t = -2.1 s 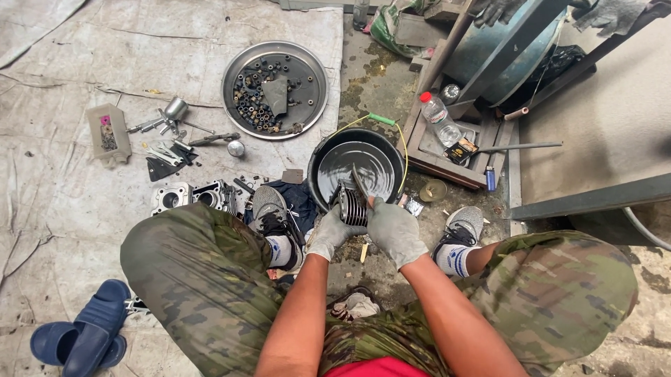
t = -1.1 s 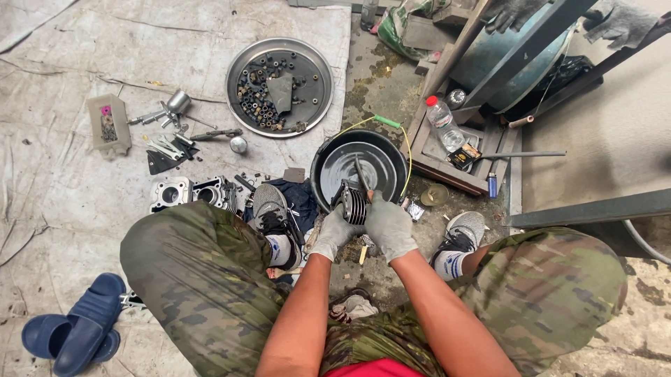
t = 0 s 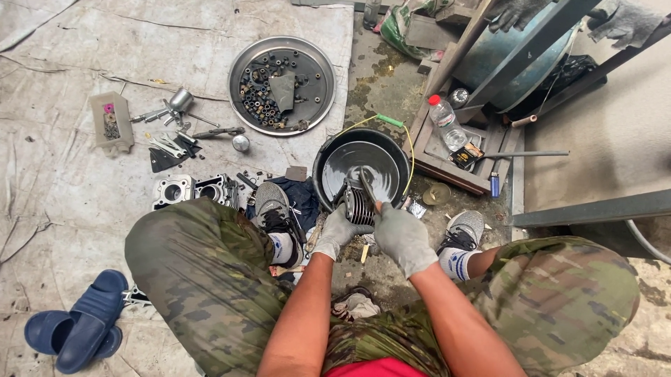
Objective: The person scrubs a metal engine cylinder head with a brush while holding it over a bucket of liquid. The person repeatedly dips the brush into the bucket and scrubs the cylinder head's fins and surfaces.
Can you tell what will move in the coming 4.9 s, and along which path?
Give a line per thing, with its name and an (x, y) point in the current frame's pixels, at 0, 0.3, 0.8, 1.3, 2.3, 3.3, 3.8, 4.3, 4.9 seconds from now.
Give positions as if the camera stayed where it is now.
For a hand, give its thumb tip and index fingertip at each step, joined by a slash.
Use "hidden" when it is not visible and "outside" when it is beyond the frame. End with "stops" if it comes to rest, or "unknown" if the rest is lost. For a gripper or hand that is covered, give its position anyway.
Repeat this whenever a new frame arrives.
wooden-handled scrub brush: (369, 191) (368, 177) (363, 174) (362, 187) (368, 186) (367, 175) (370, 177) (359, 186) (356, 178)
right hand: (368, 222)/(377, 218) (369, 212)/(375, 206) (367, 213)/(373, 207) (368, 221)/(376, 212) (373, 223)/(379, 215) (369, 213)/(376, 200) (368, 211)/(375, 205) (367, 226)/(373, 208) (365, 218)/(373, 198)

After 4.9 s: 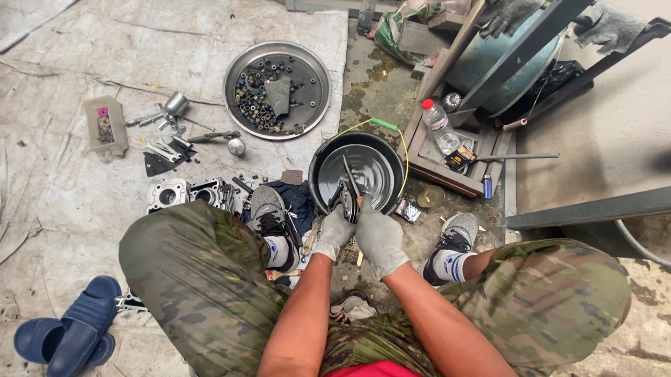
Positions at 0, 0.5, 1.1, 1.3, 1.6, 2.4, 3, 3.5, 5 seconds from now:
wooden-handled scrub brush: (352, 180) (359, 178) (372, 195) (369, 179) (371, 186) (379, 197) (377, 187) (371, 198) (372, 193)
left hand: (361, 221)/(350, 215) (367, 225)/(352, 215) (371, 229)/(351, 216) (373, 231)/(352, 218) (373, 233)/(353, 218) (371, 231)/(353, 216) (370, 229)/(352, 215) (371, 228)/(353, 214) (371, 234)/(352, 218)
right hand: (362, 220)/(369, 200) (363, 216)/(369, 203) (374, 226)/(379, 221) (372, 212)/(377, 208) (371, 218)/(379, 215) (381, 225)/(386, 221) (381, 215)/(386, 211) (375, 230)/(384, 222) (376, 215)/(379, 208)

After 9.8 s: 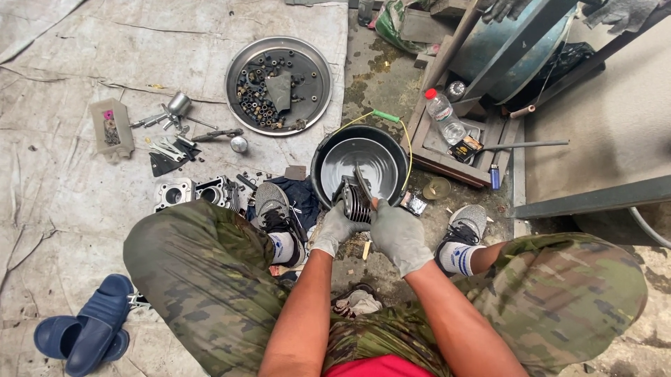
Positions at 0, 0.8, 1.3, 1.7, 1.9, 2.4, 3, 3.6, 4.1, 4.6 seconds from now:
wooden-handled scrub brush: (365, 187) (362, 186) (367, 183) (368, 183) (368, 173) (369, 177) (368, 184) (369, 174) (373, 178) (371, 185)

